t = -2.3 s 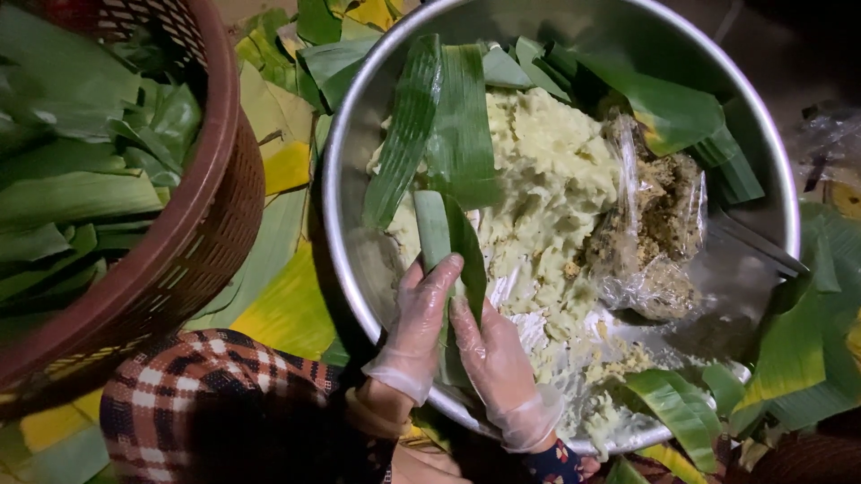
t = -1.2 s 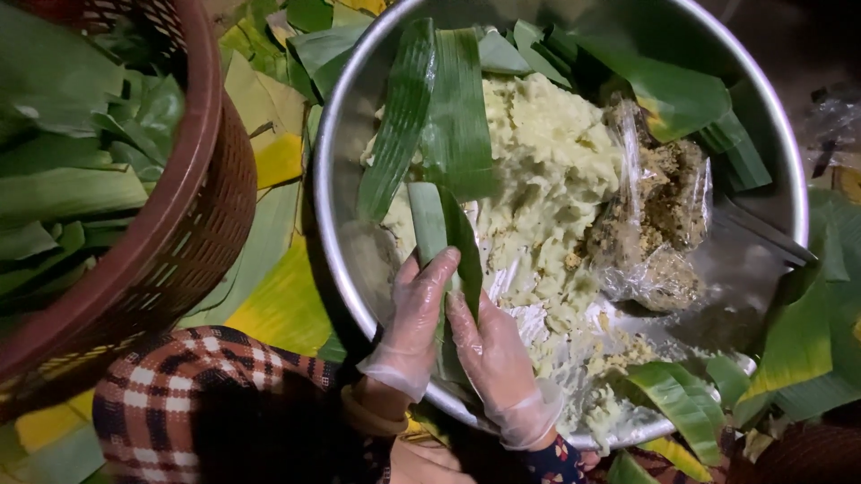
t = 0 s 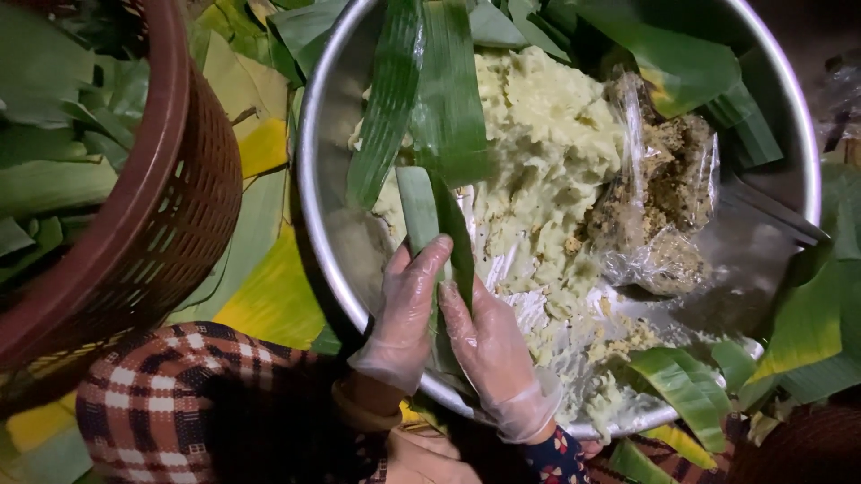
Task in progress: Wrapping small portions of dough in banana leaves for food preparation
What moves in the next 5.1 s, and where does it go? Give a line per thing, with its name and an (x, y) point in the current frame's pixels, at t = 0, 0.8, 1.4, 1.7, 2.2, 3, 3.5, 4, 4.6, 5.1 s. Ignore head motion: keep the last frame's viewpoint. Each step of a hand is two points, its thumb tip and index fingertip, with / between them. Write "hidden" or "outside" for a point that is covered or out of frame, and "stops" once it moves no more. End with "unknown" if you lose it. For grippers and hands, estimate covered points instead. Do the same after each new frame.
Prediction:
rolled banana leaf wrap: (440, 263) (441, 261) (443, 294) (444, 288) (439, 279) (435, 276) (427, 274) stops
left hand: (438, 250)/(449, 237) (437, 246)/(449, 234) (433, 239)/(448, 257) (424, 236)/(442, 269) (431, 232)/(453, 255) (440, 241)/(445, 241) (424, 239)/(435, 249) (426, 239)/(441, 244) (435, 236)/(448, 236) (423, 237)/(437, 250)
right hand: (445, 293)/(434, 280) (450, 289)/(445, 257) (458, 297)/(432, 256) (458, 302)/(432, 262) (462, 293)/(440, 255) (437, 304)/(444, 254) (433, 304)/(439, 255) (433, 304)/(440, 253) (436, 299)/(444, 247) (438, 296)/(435, 243)

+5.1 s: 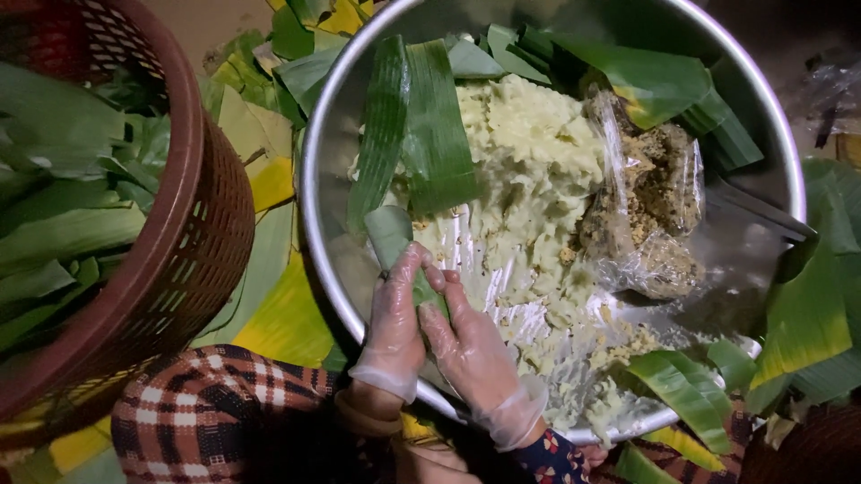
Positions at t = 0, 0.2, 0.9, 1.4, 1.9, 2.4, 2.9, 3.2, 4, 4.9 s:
left hand: (413, 256)/(428, 267) (410, 256)/(424, 267) (416, 256)/(427, 263) (417, 256)/(429, 265) (418, 257)/(432, 261) (415, 258)/(426, 265) (416, 261)/(432, 263) (425, 272)/(437, 261) stops

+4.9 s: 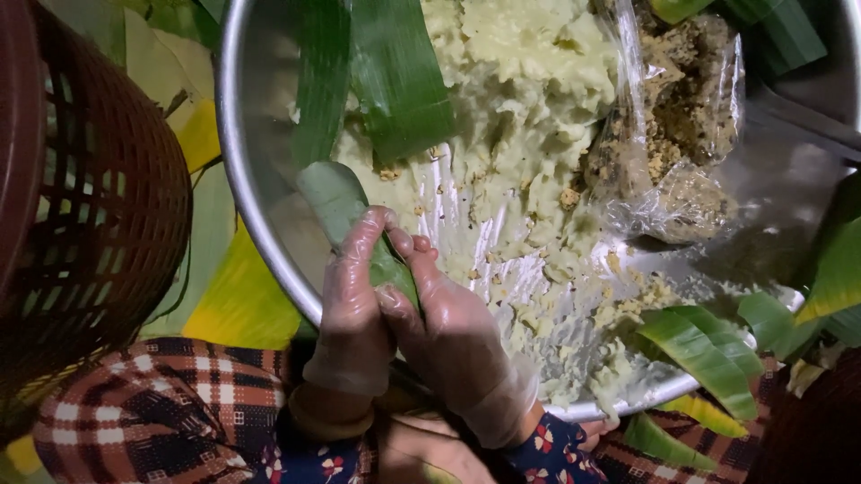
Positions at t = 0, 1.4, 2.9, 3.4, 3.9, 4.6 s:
left hand: (385, 246)/(399, 220) (398, 270)/(399, 222) (404, 291)/(407, 218) (413, 300)/(402, 220) (381, 243)/(400, 220) (382, 240)/(396, 214)

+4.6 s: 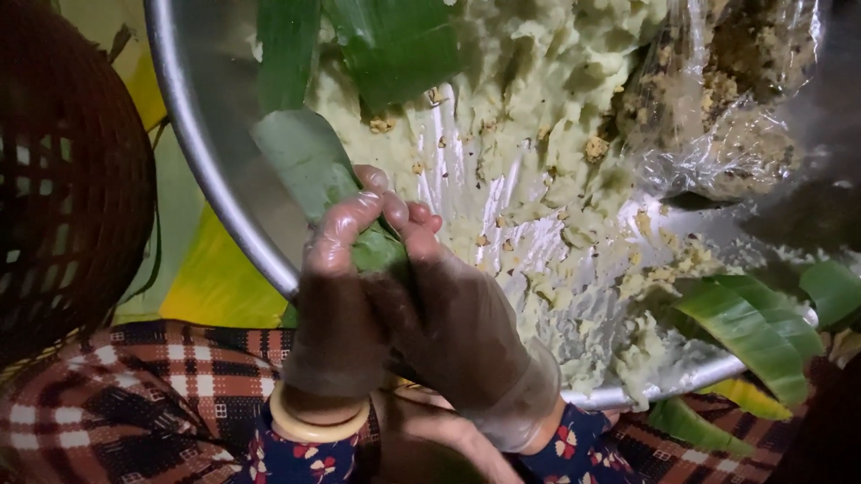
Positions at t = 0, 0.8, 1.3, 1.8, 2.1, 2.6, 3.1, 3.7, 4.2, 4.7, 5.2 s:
rolled banana leaf wrap: (370, 246) (366, 250) (376, 246) (380, 242) (386, 240) (395, 238) (381, 237) (376, 231) (221, 244) hidden hidden
left hand: (368, 211)/(387, 178) (364, 213)/(379, 181) (377, 218)/(398, 196) (369, 200)/(381, 175) (379, 198)/(393, 174) (375, 197)/(402, 181) (356, 167)/(377, 186) (347, 173)/(391, 202) (135, 176)/(152, 183) unknown
right hand: (385, 288)/(383, 196) (383, 294)/(381, 216) (386, 285)/(400, 221) (395, 274)/(390, 211) (389, 274)/(401, 202) (390, 277)/(415, 215) (379, 245)/(385, 217) (380, 255)/(382, 172) (422, 257)/(419, 207) (496, 129)/(519, 96) (476, 318)/(463, 312)

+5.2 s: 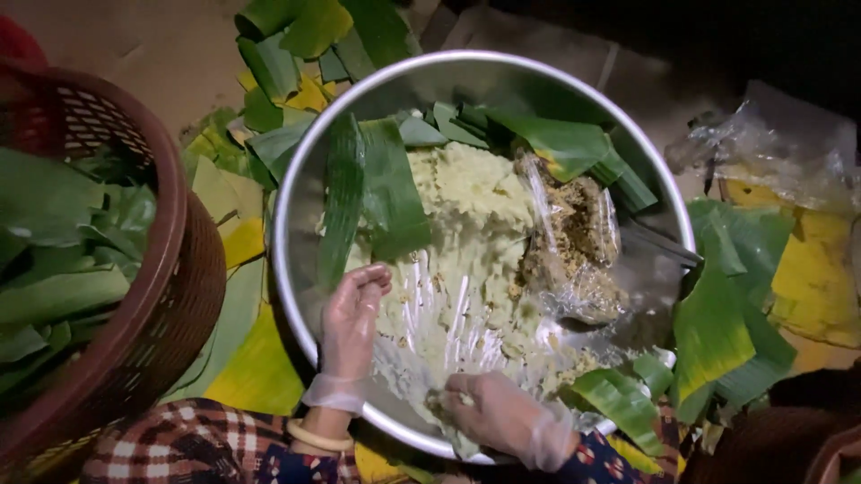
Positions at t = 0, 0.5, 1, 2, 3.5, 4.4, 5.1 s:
small portion of pale dough: (457, 425) (443, 406) (398, 346) (405, 335) (421, 322) (394, 336) (388, 327)
left hand: (379, 290)/(385, 269) (393, 299)/(407, 285) (376, 296)/(401, 310) (394, 317)/(409, 312) (390, 305)/(413, 289) (383, 309)/(411, 280) (367, 301)/(395, 277)
right hand: (443, 407)/(434, 409) (443, 342)/(430, 355) (398, 337)/(385, 303) (566, 258)/(569, 230) (544, 246)/(554, 229) (396, 338)/(388, 282) (379, 336)/(372, 294)

